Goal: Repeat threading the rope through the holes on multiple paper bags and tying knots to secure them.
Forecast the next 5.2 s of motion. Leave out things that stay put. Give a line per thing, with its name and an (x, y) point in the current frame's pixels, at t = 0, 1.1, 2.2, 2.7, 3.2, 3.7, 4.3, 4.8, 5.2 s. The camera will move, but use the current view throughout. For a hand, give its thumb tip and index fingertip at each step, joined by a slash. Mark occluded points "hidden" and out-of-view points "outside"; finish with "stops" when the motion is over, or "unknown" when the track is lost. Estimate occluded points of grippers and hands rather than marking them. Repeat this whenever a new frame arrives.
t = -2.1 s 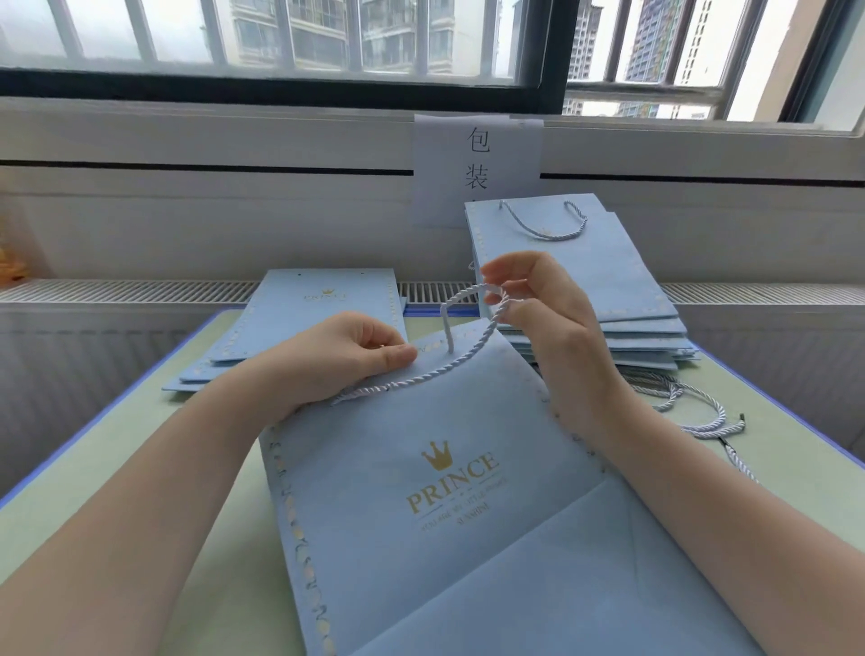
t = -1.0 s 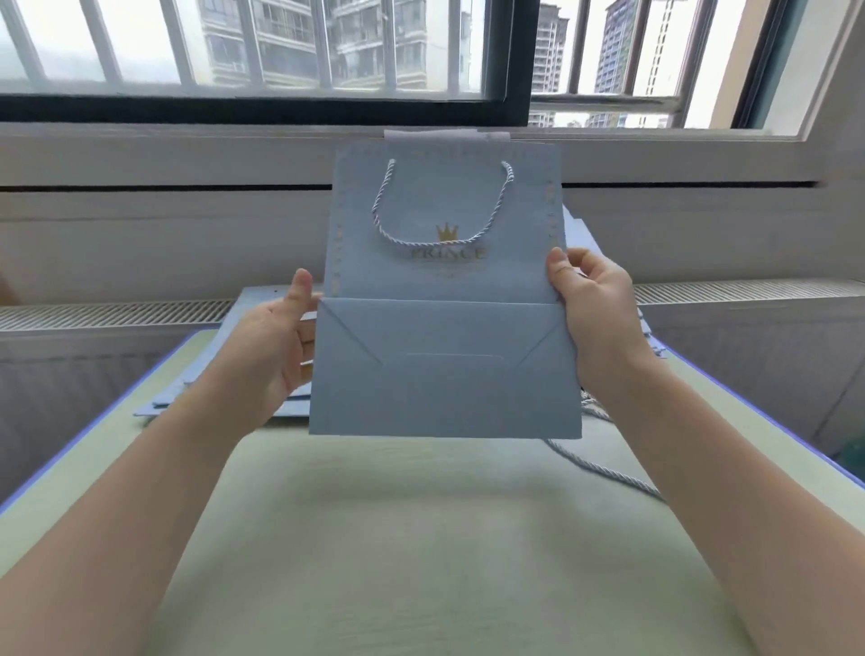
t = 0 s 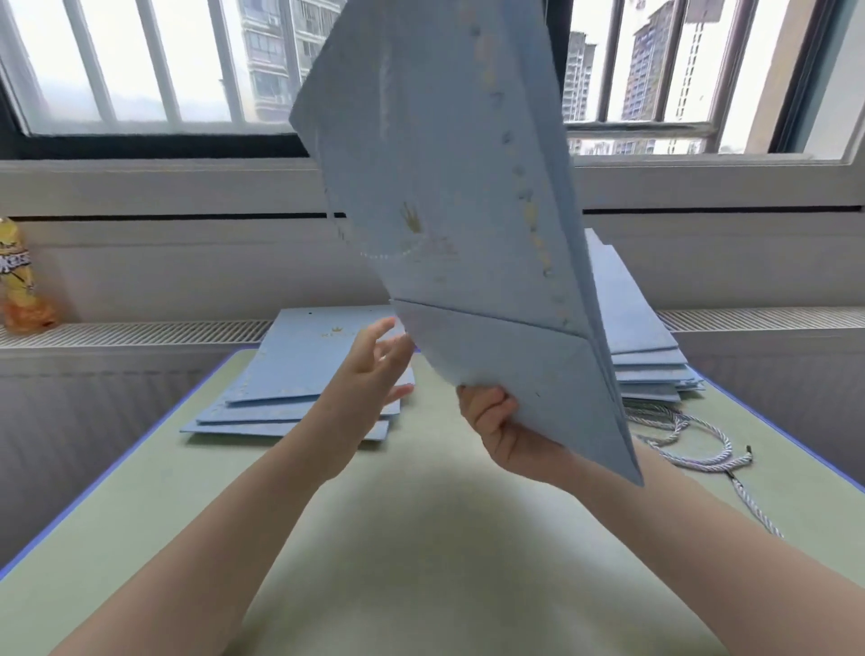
light blue paper bag with rope handles: hidden (434, 281) (579, 308) stops
light blue PRINCE paper bag: (314, 352) (314, 352) (314, 352) (314, 352) (335, 347) (410, 353) (399, 364) (436, 440) (471, 510)
silver twisted rope with black tips: hidden hidden (520, 415) (513, 408) (505, 400) (497, 392) (523, 411) (564, 301) hidden
left hand: (409, 330)/(406, 314) (374, 310)/(403, 307) (379, 394)/(379, 372) (372, 395)/(351, 381) (305, 390)/(319, 369) (402, 370)/(394, 377) (330, 354)/(311, 338) (343, 370)/(368, 376) (393, 392)/(412, 386)

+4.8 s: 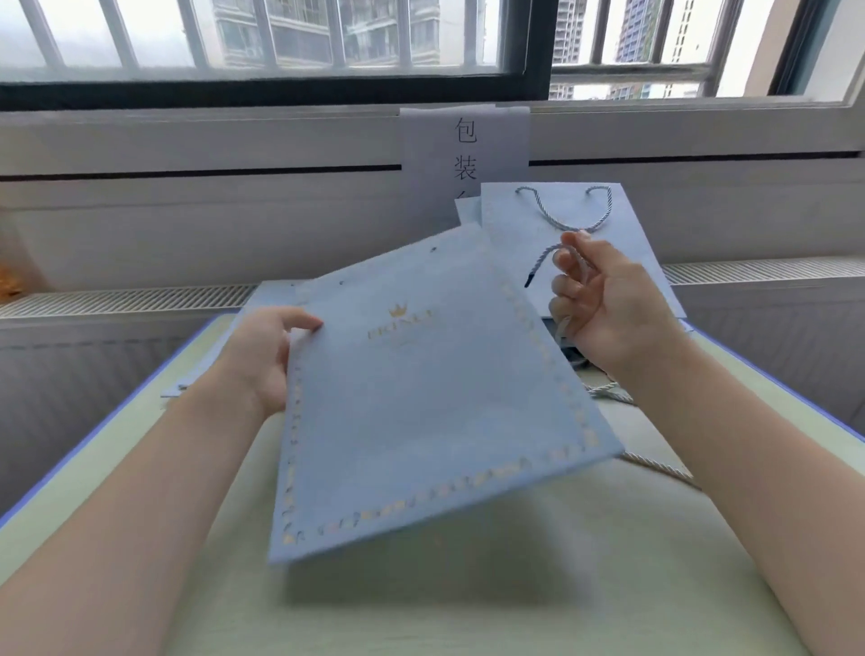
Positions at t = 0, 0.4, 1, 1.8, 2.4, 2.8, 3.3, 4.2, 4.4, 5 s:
light blue PRINCE paper bag: (426, 392) (461, 460) (525, 515) (518, 520) (519, 521) (521, 531) (522, 519) (514, 521) stops
silver twisted rope with black tips: (557, 249) hidden hidden (446, 336) (455, 346) (545, 375) (569, 364) (551, 373) stops
left hand: (328, 328)/(354, 333) (380, 348)/(400, 342) (423, 351)/(429, 351) (426, 334)/(459, 344) (427, 373)/(415, 382) (445, 404)/(419, 395) (435, 369)/(422, 385) (428, 397)/(423, 404) (427, 397)/(426, 404) (406, 396)/(427, 404)
right hand: (570, 238)/(563, 243) (513, 283)/(502, 277) (469, 339)/(453, 347) (441, 342)/(434, 328) (468, 341)/(441, 334) (441, 379)/(437, 382) (455, 350)/(453, 353) (418, 375)/(418, 377) (425, 368)/(406, 370) (414, 374)/(412, 376)

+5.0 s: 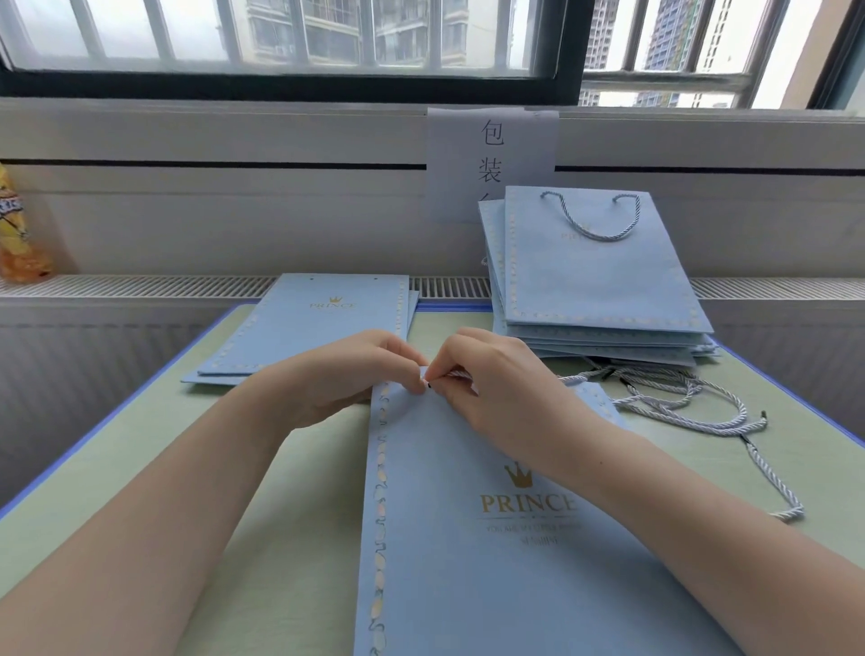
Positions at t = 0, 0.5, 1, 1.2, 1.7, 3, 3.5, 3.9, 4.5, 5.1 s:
light blue PRINCE paper bag: (527, 530) (526, 528) (523, 527) (522, 528) (521, 524) (522, 520) (518, 532) (518, 558) (523, 552) (529, 536)
silver twisted rope with black tips: (570, 380) (570, 376) (571, 376) (570, 378) (565, 379) (567, 368) (561, 373) (561, 382) (457, 395) (450, 360)
left hand: (423, 395)/(443, 405) (425, 390)/(439, 399) (419, 393)/(435, 405) (415, 394)/(431, 402) (426, 376)/(438, 391) (415, 363)/(443, 368) (410, 374)/(431, 397) (404, 402)/(402, 417) (412, 411)/(407, 427) (450, 372)/(447, 393)
right hand: (432, 374)/(430, 376) (443, 371)/(437, 376) (432, 391)/(440, 391) (425, 382)/(432, 394) (426, 379)/(418, 370) (408, 383)/(422, 347) (393, 398)/(412, 367) (381, 432)/(404, 392) (403, 412)/(415, 392) (449, 348)/(465, 345)

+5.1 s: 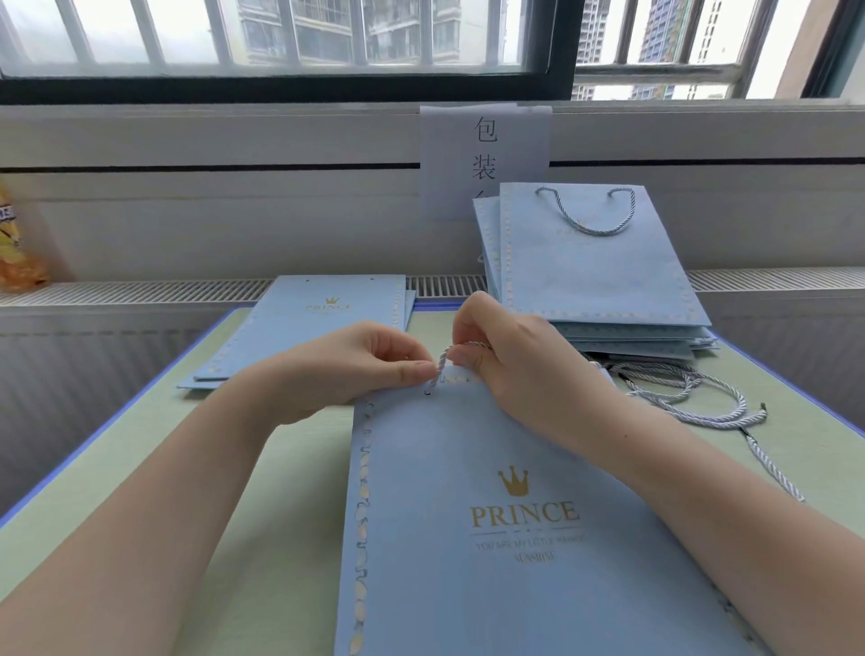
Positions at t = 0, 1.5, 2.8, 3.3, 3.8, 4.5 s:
light blue PRINCE paper bag: (527, 534) (492, 549) (468, 549) (461, 556) (463, 551) (465, 547)
silver twisted rope with black tips: (446, 358) (515, 252) (446, 398) (441, 443) (442, 441) (444, 430)
left hand: (445, 371)/(443, 392) (477, 414)/(467, 391) (445, 391)/(435, 397) (432, 415)/(424, 423) (433, 405)/(430, 417) (401, 407)/(439, 403)
right hand: (444, 347)/(460, 344) (542, 223)/(539, 247) (456, 333)/(452, 343) (443, 378)/(433, 382) (436, 389)/(426, 387) (433, 378)/(427, 374)

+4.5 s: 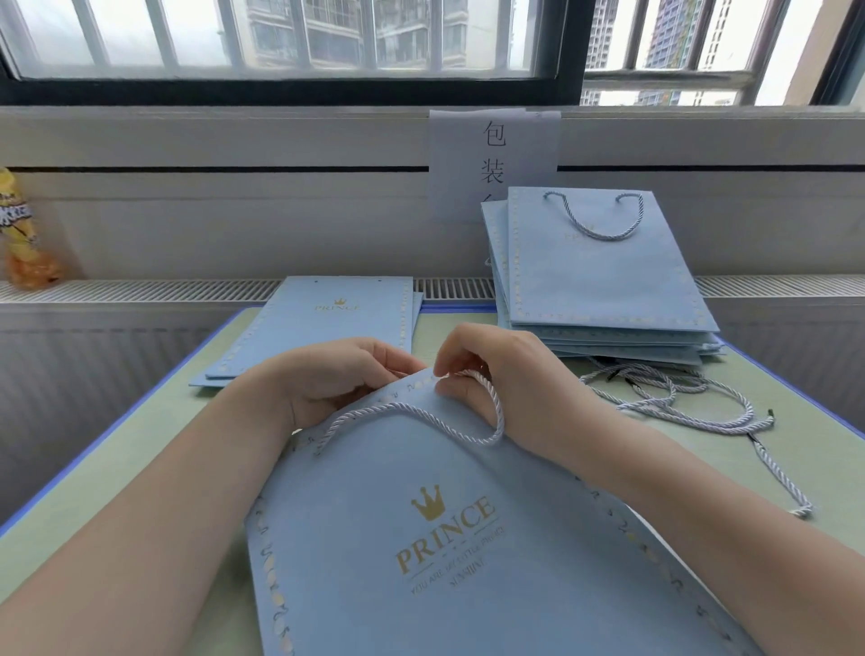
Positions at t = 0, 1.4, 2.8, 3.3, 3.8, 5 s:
light blue PRINCE paper bag: (473, 548) (477, 528) (533, 402) (309, 439) (503, 458) (565, 515)
silver twisted rope with black tips: (453, 431) (420, 335) (392, 338) hidden hidden hidden
silver twisted rope with black tips: (788, 484) (788, 484) (788, 484) (788, 484) hidden (496, 327)
left hand: (410, 408)/(448, 404) (414, 368)/(379, 390) (333, 223)/(338, 251) unknown
right hand: (442, 380)/(437, 376) (446, 326)/(431, 359) unknown

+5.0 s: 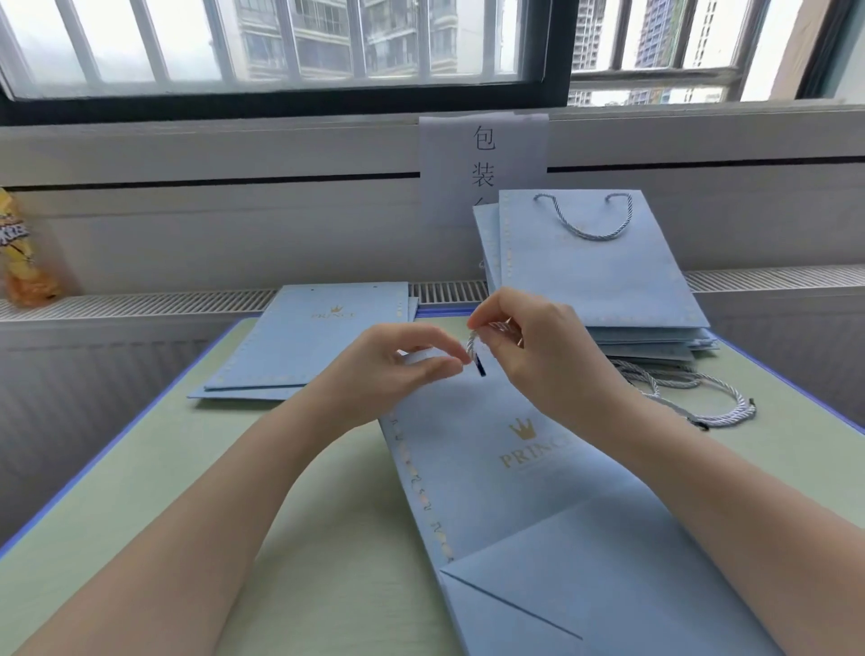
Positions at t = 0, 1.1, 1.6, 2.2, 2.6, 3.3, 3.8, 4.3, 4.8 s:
light blue PRINCE paper bag: (561, 514) (554, 528) (561, 513) (558, 510) (548, 512) (545, 505) (543, 512) (539, 519) (546, 509)
silver twisted rope with black tips: (484, 333) (465, 363) (464, 336) (488, 354) (602, 406) (602, 405) (600, 405) (619, 416) (617, 408)
left hand: (460, 364)/(471, 363) (427, 386)/(433, 375) (456, 345)/(461, 374) (436, 350)/(458, 348) (422, 349)/(445, 338) (413, 337)/(444, 328) (397, 339)/(429, 327) (410, 329)/(432, 346) (399, 336)/(421, 334)
right hand: (479, 326)/(466, 325) (468, 351)/(444, 351) (463, 334)/(448, 335) (450, 349)/(448, 356) (439, 351)/(434, 350) (448, 353)/(439, 356) (424, 355)/(424, 355) (415, 358)/(430, 361) (447, 366)/(446, 366)

